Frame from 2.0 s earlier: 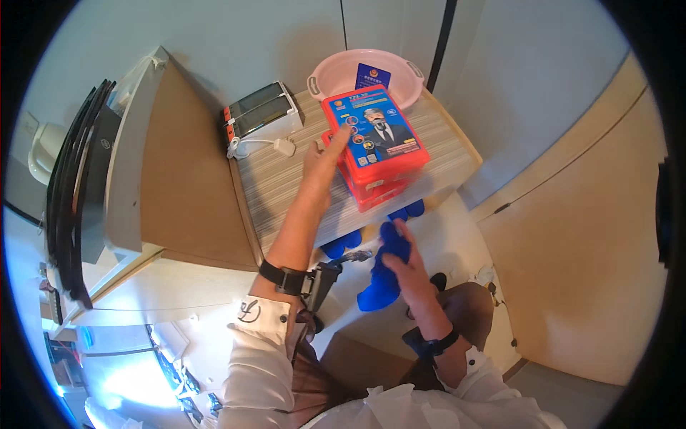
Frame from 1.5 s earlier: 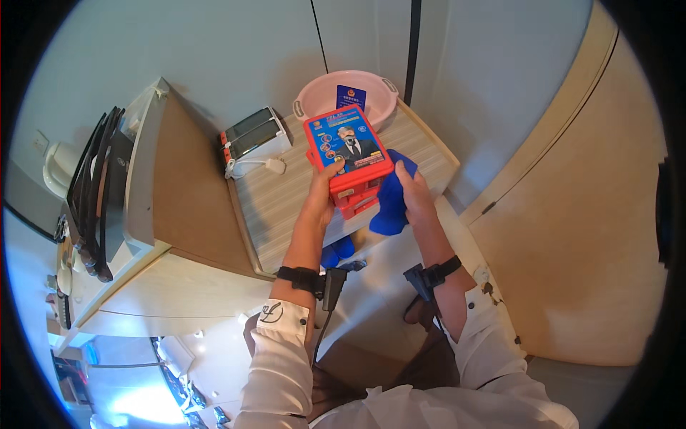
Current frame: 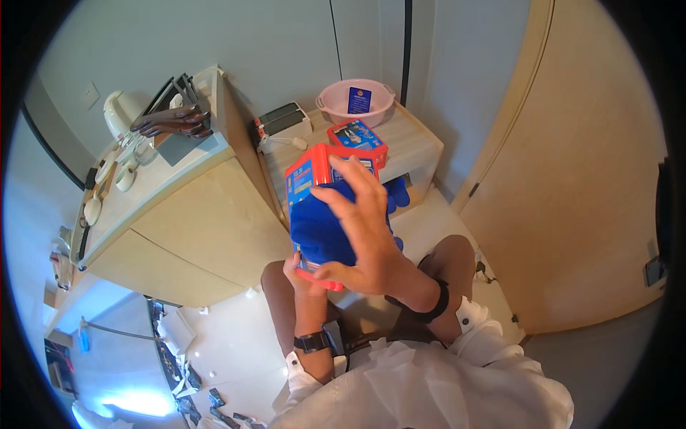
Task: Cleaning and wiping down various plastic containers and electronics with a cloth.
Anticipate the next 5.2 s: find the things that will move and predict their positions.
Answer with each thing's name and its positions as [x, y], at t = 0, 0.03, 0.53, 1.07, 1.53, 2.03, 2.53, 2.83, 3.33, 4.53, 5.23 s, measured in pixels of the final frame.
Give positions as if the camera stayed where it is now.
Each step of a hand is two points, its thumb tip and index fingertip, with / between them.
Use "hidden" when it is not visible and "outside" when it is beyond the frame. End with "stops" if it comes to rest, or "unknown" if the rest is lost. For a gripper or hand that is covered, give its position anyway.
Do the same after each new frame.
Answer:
blue cleaning cloth: [322, 227] [317, 229] [331, 233] [365, 193] [395, 195] [386, 200] [385, 212] [391, 233] [396, 263] [405, 237] [337, 250]
red plastic escape hood box with blue label: [327, 204] [322, 205] [328, 206] [342, 236] [349, 246] [328, 218] [322, 200] [325, 196] [333, 194] [307, 230] [327, 242]
left hand: [290, 254]/[306, 232] [286, 256]/[302, 233] [285, 260]/[307, 230] [303, 267]/[324, 245] [305, 281]/[336, 251] [293, 262]/[305, 232] [301, 247]/[303, 222] [327, 249]/[289, 212] [342, 255]/[282, 207] [277, 290]/[303, 243] [276, 268]/[311, 228]
right hand: [304, 268]/[312, 196] [309, 273]/[315, 199] [334, 306]/[318, 258] [357, 262]/[356, 206] [386, 209]/[394, 163] [383, 214]/[397, 171] [396, 213]/[385, 195] [410, 208]/[383, 204] [392, 230]/[390, 201] [416, 223]/[398, 207] [341, 312]/[323, 293]

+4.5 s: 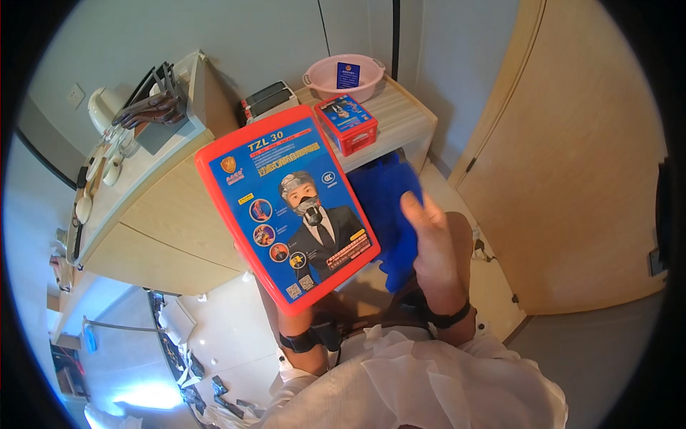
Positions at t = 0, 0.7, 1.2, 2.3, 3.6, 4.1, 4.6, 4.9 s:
blue cleaning cloth: [391, 214] [314, 230] [359, 169] [385, 196] [385, 186] [390, 196] [355, 199] [342, 214]
red plastic escape hood box with blue label: [289, 209] [311, 222] [330, 239] [328, 220] [368, 240] [360, 226] [350, 215] [342, 214]
left hand: [258, 273]/[286, 223] [257, 250]/[294, 207] [266, 256]/[307, 216] [313, 285]/[306, 225] [353, 303]/[339, 204] [355, 286]/[330, 192] [347, 266]/[307, 184] [328, 258]/[297, 185]
right hand: [402, 199]/[384, 182] [322, 296]/[299, 277] [336, 243]/[340, 170] [376, 296]/[380, 218] [403, 236]/[379, 187] [388, 234]/[374, 197] [344, 252]/[329, 228] [332, 282]/[317, 246]

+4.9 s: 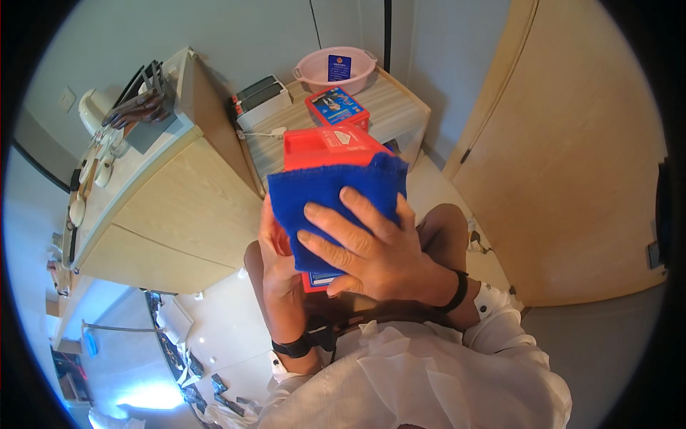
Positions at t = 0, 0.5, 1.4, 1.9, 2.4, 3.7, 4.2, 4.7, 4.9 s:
blue cleaning cloth: [334, 206] [342, 197] [318, 226] [334, 211] [323, 224] [327, 202] [361, 181] [353, 197] [350, 197]
red plastic escape hood box with blue label: [334, 206] [321, 202] [297, 192] [284, 178] [309, 178] [294, 181] [295, 187] [309, 169] [311, 165]
left hand: [321, 252]/[289, 178] [318, 247]/[281, 172] [242, 201]/[278, 177] [236, 188]/[261, 167] [301, 207]/[273, 197] [246, 212]/[270, 175] [324, 249]/[319, 225] [316, 234]/[308, 216] [292, 216]/[297, 195]
right hand: [325, 277]/[309, 240] [329, 258]/[317, 223] [323, 290]/[312, 276] [323, 262]/[312, 243] [314, 265]/[295, 265] [312, 266]/[297, 231] [363, 221]/[371, 157] [347, 276]/[350, 213] [337, 277]/[340, 230]

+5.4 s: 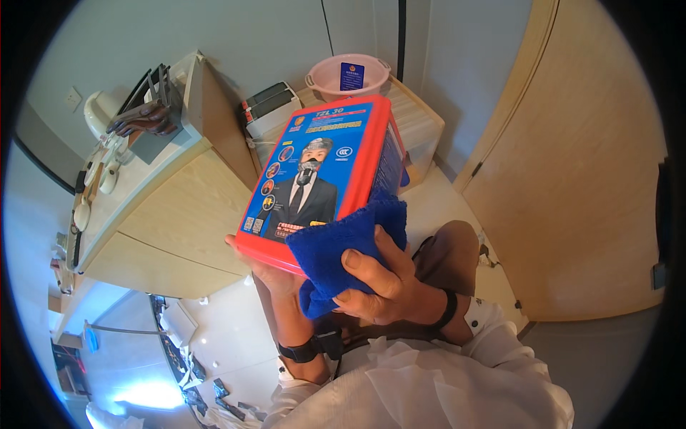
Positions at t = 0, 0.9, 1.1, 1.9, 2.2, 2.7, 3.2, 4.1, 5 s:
blue cleaning cloth: [343, 247] [338, 229] [383, 171] [393, 250] [390, 235] [349, 183] [352, 203] [357, 208] [398, 156]
red plastic escape hood box with blue label: [319, 182] [324, 192] [322, 203] [347, 178] [344, 166] [295, 120] [269, 97] [252, 101] [255, 97]
red plastic escape hood box with blue label: [344, 106] [344, 106] [344, 106] [344, 106] [344, 106] [344, 106] [344, 106] [344, 106] [364, 110]
left hand: [225, 239]/[270, 196] [229, 237]/[264, 208] [232, 236]/[275, 201] [315, 230]/[307, 189] [320, 219]/[328, 198] [271, 143]/[291, 143] [253, 102]/[258, 107] [235, 107]/[239, 109] [347, 135]/[343, 139]
right hand: [327, 304]/[324, 292] [340, 290]/[321, 248] [385, 222]/[374, 165] [404, 196]/[381, 199] [396, 181]/[384, 184] [356, 163]/[351, 158] [352, 193]/[347, 191] [356, 200]/[351, 198] [402, 145]/[400, 145]

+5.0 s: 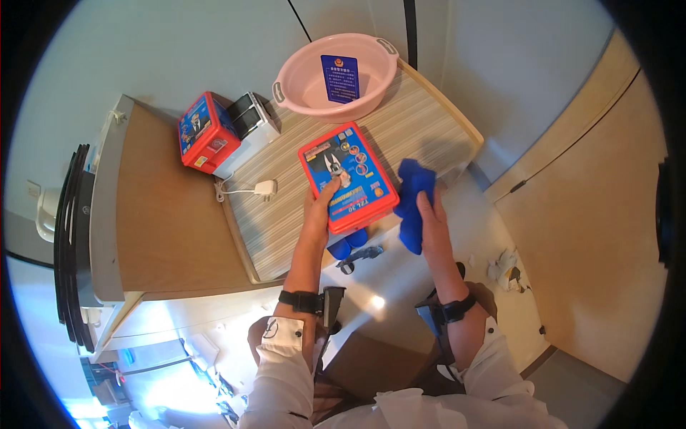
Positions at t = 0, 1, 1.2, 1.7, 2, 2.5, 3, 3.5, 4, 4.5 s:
blue cleaning cloth: [413, 204] [402, 267] [419, 318] outside outside outside outside outside outside hidden
red plastic escape hood box with blue label: [347, 178] [310, 342] outside hidden hidden hidden hidden hidden hidden outside
left hand: [335, 180]/[333, 175] [312, 318]/[288, 270] [267, 365]/[264, 315] outside/[208, 383] outside/[200, 393] outside/[213, 421] outside outside/[241, 413] outside/[227, 422] outside/[252, 381]
right hand: [419, 192]/[415, 181] [413, 262]/[399, 240] [462, 316]/[435, 283] outside outside outside outside outside outside unknown

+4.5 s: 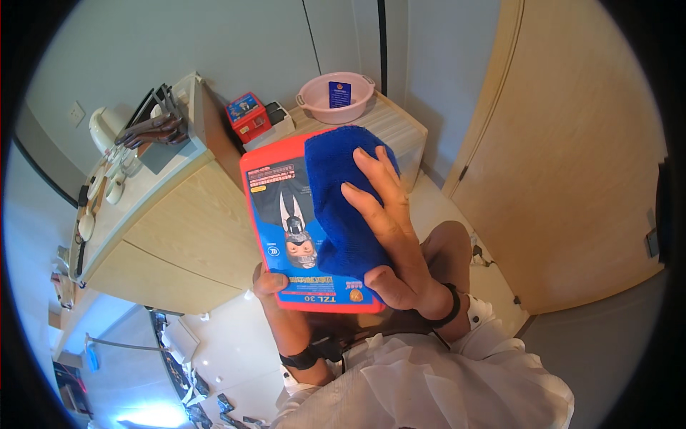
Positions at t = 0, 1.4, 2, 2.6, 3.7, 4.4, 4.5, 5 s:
blue cleaning cloth: [345, 198] [380, 218] [393, 209] [379, 256] [354, 286] [395, 184] [402, 180] [410, 177]
red plastic escape hood box with blue label: [316, 220] [300, 201] [294, 192] [295, 203] [294, 204] [300, 209] [306, 206] [309, 206]
left hand: [280, 280]/[286, 216] [261, 261]/[272, 219] [239, 271]/[258, 220] [226, 249]/[265, 202] [278, 260]/[279, 214] [272, 267]/[283, 221] [272, 260]/[285, 218] [266, 254]/[286, 216]
right hand: [370, 282]/[347, 182] [404, 233]/[363, 185] [384, 224]/[370, 190] [388, 207]/[355, 203] [387, 204]/[344, 201] [406, 199]/[362, 190] [411, 198]/[370, 188] [419, 200]/[386, 192]

